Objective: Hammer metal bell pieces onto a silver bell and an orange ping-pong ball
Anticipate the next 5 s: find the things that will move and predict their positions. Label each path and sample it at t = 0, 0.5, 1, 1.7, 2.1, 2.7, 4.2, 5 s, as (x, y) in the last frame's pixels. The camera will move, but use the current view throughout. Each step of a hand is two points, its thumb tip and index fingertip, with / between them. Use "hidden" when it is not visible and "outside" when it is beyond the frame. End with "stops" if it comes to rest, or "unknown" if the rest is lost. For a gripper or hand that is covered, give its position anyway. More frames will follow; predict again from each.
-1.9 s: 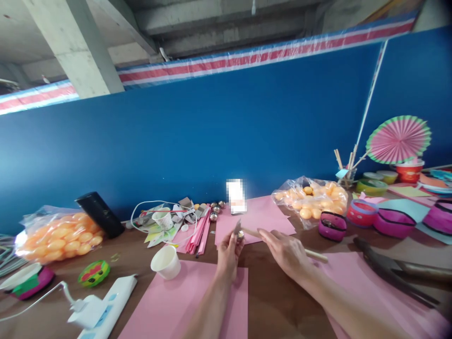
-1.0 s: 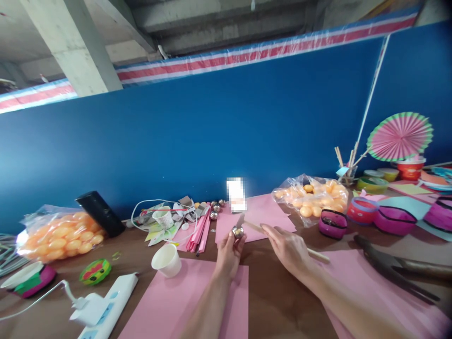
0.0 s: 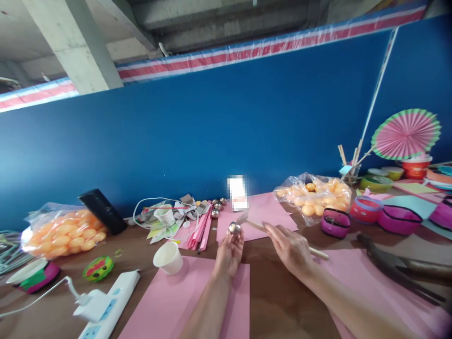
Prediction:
small wooden-handled hammer: (280, 236) (280, 237) (279, 238) (281, 239) (280, 238) (272, 237) (278, 256) (278, 256)
silver studded ball: (234, 229) (235, 229) (233, 228) (236, 230) (237, 230) (223, 228) (231, 228) (232, 229)
small magenta fabric pouch: (335, 222) (335, 222) (335, 222) (335, 222) (335, 222) (335, 222) (336, 221) (274, 219)
left hand: (233, 231)/(234, 227) (233, 230)/(234, 226) (235, 231)/(231, 227) (239, 232)/(232, 227) (240, 233)/(232, 227) (221, 229)/(222, 226) (229, 229)/(229, 227) (231, 229)/(230, 229)
right hand: (270, 235)/(263, 225) (269, 236)/(262, 226) (269, 235)/(262, 226) (272, 233)/(265, 225) (272, 234)/(264, 225) (265, 239)/(261, 235) (334, 232)/(342, 211) (288, 225)/(276, 211)

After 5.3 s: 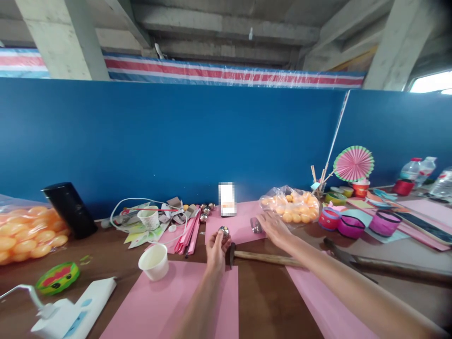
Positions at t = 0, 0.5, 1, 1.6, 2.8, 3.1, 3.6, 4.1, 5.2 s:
small wooden-handled hammer: (264, 257) (264, 257) (264, 257) (264, 257) (264, 257) (263, 257) (294, 237) (298, 241) (304, 244)
small magenta fabric pouch: (256, 225) (256, 225) (259, 224) (261, 222) (304, 226) stops

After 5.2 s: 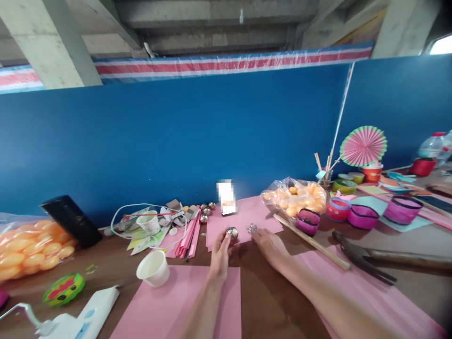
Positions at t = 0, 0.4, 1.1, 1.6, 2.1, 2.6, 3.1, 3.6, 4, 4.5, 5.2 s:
silver studded ball: (232, 234) (231, 236) (237, 238) (239, 236) (243, 237) (245, 239) stops
left hand: (230, 235)/(228, 227) (231, 235)/(228, 226) (236, 237)/(233, 228) (238, 237)/(234, 227) (243, 240)/(239, 229) (249, 244)/(244, 231) (248, 245)/(243, 232) (249, 245)/(244, 233) (248, 245)/(244, 233) (248, 246)/(245, 234) (247, 243)/(243, 231)
right hand: (259, 239)/(255, 241) (257, 239)/(255, 242) (253, 241)/(253, 246) (254, 235)/(252, 235) (253, 237)/(253, 240) (252, 240)/(251, 243) (252, 240)/(252, 244) (252, 241)/(252, 243) (252, 241)/(252, 243) (252, 240)/(250, 233) (252, 239)/(249, 233)

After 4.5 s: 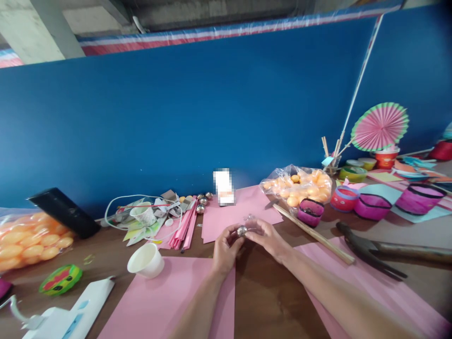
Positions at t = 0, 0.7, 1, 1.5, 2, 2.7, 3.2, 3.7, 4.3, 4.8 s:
small wooden-handled hammer: (310, 232) (310, 232) (310, 232) (310, 232) (310, 232) (309, 232) (292, 222) (280, 228) stops
silver studded ball: (242, 231) (241, 231) (241, 233) (241, 231) (240, 232) (227, 227) (228, 227) (230, 229) (232, 230) (234, 231)
left hand: (244, 239)/(240, 226) (242, 236)/(239, 222) (238, 232)/(239, 227) (237, 231)/(238, 226) (237, 231)/(240, 226) (230, 229)/(227, 221) (234, 231)/(226, 219) (236, 232)/(229, 219) (238, 234)/(232, 221) (239, 235)/(233, 222)
right hand: (247, 233)/(246, 225) (248, 232)/(245, 225) (246, 235)/(244, 228) (246, 234)/(241, 223) (245, 237)/(240, 223) (282, 216)/(276, 215) (282, 214)/(271, 202) (261, 223)/(248, 213) (258, 225)/(246, 215) (258, 226)/(246, 216)

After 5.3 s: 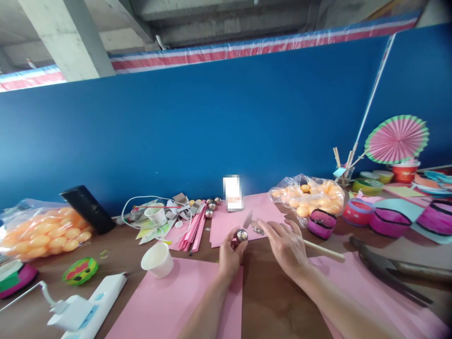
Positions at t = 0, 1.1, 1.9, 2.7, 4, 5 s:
small wooden-handled hammer: (291, 237) (287, 239) (319, 231) (318, 247) stops
left hand: (246, 242)/(240, 227) (248, 241)/(242, 229) (247, 240)/(239, 227) (247, 240)/(240, 227) (247, 242)/(241, 229) (254, 247)/(248, 234)
right hand: (269, 231)/(259, 219) (266, 235)/(254, 224) (291, 220)/(285, 216) (268, 230)/(260, 229) (270, 228)/(264, 227) (256, 240)/(255, 243)

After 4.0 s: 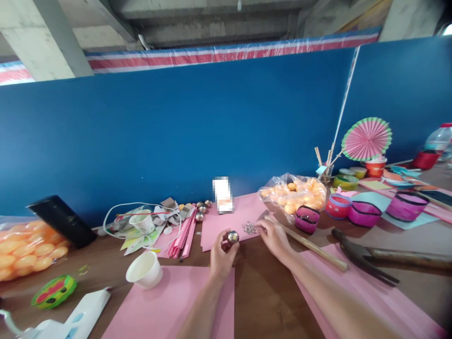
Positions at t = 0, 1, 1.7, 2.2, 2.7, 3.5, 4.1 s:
silver studded ball: (232, 237) (239, 240) stops
left hand: (238, 242)/(231, 230) (245, 247)/(239, 234) (244, 248)/(239, 234) (243, 248)/(238, 234) (243, 250)/(239, 236) (244, 251)/(241, 238) (236, 239)/(236, 236)
right hand: (259, 227)/(254, 227) (246, 240)/(246, 243) (246, 240)/(246, 245) (246, 241)/(245, 246) (246, 242)/(247, 245) (245, 243)/(247, 243) (244, 243)/(242, 237)

